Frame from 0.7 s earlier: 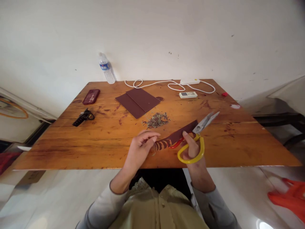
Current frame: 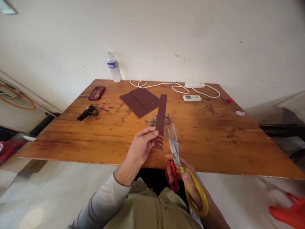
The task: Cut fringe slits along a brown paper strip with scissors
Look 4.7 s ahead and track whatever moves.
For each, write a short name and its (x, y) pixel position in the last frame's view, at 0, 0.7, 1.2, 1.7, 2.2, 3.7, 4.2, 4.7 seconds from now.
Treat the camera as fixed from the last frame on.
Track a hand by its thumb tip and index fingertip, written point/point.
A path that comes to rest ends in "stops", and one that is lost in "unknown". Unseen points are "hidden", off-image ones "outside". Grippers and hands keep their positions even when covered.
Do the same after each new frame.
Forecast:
scissors with yellow and red handles: (178, 164) (177, 169) (177, 171) stops
fringed brown paper strip: (161, 121) (161, 122) (162, 122) (161, 123) (161, 123) (162, 124) (163, 126) (163, 128)
left hand: (162, 132)/(157, 131) (162, 132)/(156, 131) (163, 132)/(157, 132) (162, 132)/(157, 135) (162, 132)/(157, 136) stops
right hand: (184, 169)/(166, 156) (176, 173)/(167, 168) (174, 175)/(166, 169) (177, 179)/(165, 170) (174, 176)/(165, 170) (167, 174)/(164, 164) unknown

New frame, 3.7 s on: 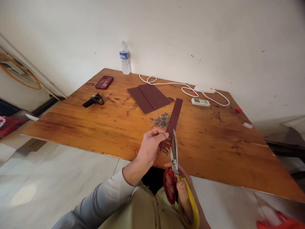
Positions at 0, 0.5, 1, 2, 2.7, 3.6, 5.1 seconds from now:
scissors with yellow and red handles: (176, 172) (177, 172) (177, 173) (174, 189) (170, 196) (169, 193) (169, 198)
fringed brown paper strip: (173, 123) (172, 126) (172, 127) (173, 139) (170, 151) (167, 150) (168, 157)
left hand: (172, 134)/(166, 137) (171, 134)/(167, 137) (171, 135)/(165, 137) (166, 149)/(163, 150) (164, 161)/(160, 161) (161, 159)/(158, 161) (163, 162)/(159, 163)

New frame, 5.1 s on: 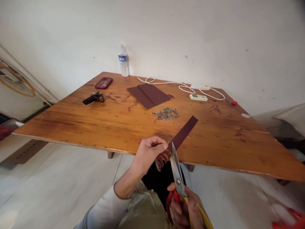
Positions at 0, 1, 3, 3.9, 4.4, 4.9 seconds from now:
scissors with yellow and red handles: (181, 190) (181, 193) hidden (182, 196) (184, 199) (186, 198)
fringed brown paper strip: (177, 141) (179, 147) (177, 150) (178, 153) (177, 158) (175, 159)
left hand: (172, 145)/(168, 148) (170, 148)/(166, 152) (165, 149)/(162, 151) (163, 149)/(162, 151) (162, 152)/(160, 156) (162, 153)/(160, 157)
right hand: (184, 196)/(168, 191) (191, 201)/(168, 196) unknown

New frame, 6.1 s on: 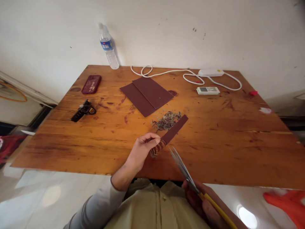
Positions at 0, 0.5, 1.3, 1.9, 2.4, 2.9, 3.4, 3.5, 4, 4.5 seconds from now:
scissors with yellow and red handles: (193, 185) (201, 187) (206, 193) (207, 197) (205, 197) (203, 197) (205, 197) (206, 197) (207, 194) (210, 196)
fringed brown paper strip: (169, 135) (181, 137) (187, 140) (192, 144) (191, 146) (191, 149) (195, 149) (198, 149) (201, 152) (205, 152)
left hand: (161, 139)/(160, 143) (174, 147)/(170, 148) (188, 156)/(180, 155) (193, 165)/(180, 160) (190, 164)/(181, 163) (191, 168)/(181, 164) (194, 166)/(183, 161) (196, 167)/(184, 163) (194, 163)/(184, 164) (193, 163)/(185, 165)
right hand: (204, 202)/(182, 191) (203, 201)/(186, 185) (224, 217)/(189, 187) (221, 223)/(188, 187) (222, 222)/(185, 186) (216, 217)/(185, 188) (222, 219)/(187, 193) (224, 222)/(188, 195) (221, 214)/(191, 195) (224, 217)/(194, 197)

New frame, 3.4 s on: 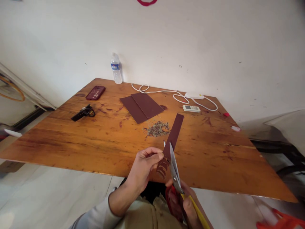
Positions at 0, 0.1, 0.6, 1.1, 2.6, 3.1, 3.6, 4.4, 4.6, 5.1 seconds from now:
scissors with yellow and red handles: (178, 187) (179, 186) (181, 186) (183, 187) (185, 196) stops
fringed brown paper strip: (171, 143) (173, 143) (176, 146) (179, 147) (170, 152) (172, 154) (169, 155) (170, 159) (172, 161) (170, 162)
left hand: (168, 154)/(162, 154) (169, 154)/(163, 156) (169, 153)/(163, 157) (169, 154)/(164, 158) (162, 153)/(159, 156) (158, 154)/(156, 158) (155, 154)/(155, 157) (156, 157)/(157, 161) stops
right hand: (187, 198)/(166, 188) (188, 200)/(166, 189) (188, 198)/(169, 191) (189, 199)/(171, 192) (196, 207)/(175, 201) (189, 206)/(176, 209) (178, 199)/(173, 188) (182, 207)/(175, 201) (187, 205)/(177, 211) (190, 204)/(174, 201)

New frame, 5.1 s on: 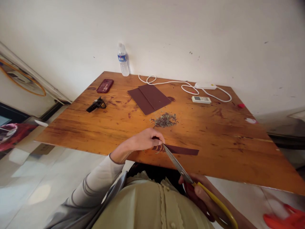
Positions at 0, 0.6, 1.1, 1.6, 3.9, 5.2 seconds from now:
scissors with yellow and red handles: (189, 179) (190, 169) (191, 164) (188, 170) stops
fringed brown paper strip: (176, 149) (172, 142) (169, 132) (168, 129) (164, 141) (159, 138)
left hand: (163, 144)/(163, 149) (159, 137)/(161, 143) (162, 133)/(162, 136) (167, 132)/(162, 135) (159, 147)/(161, 141) (158, 146)/(154, 146)
right hand: (194, 185)/(179, 183) (185, 171)/(182, 174) (188, 173)/(182, 166) (181, 178)/(177, 166) (195, 171)/(184, 173) (186, 168)/(182, 168)

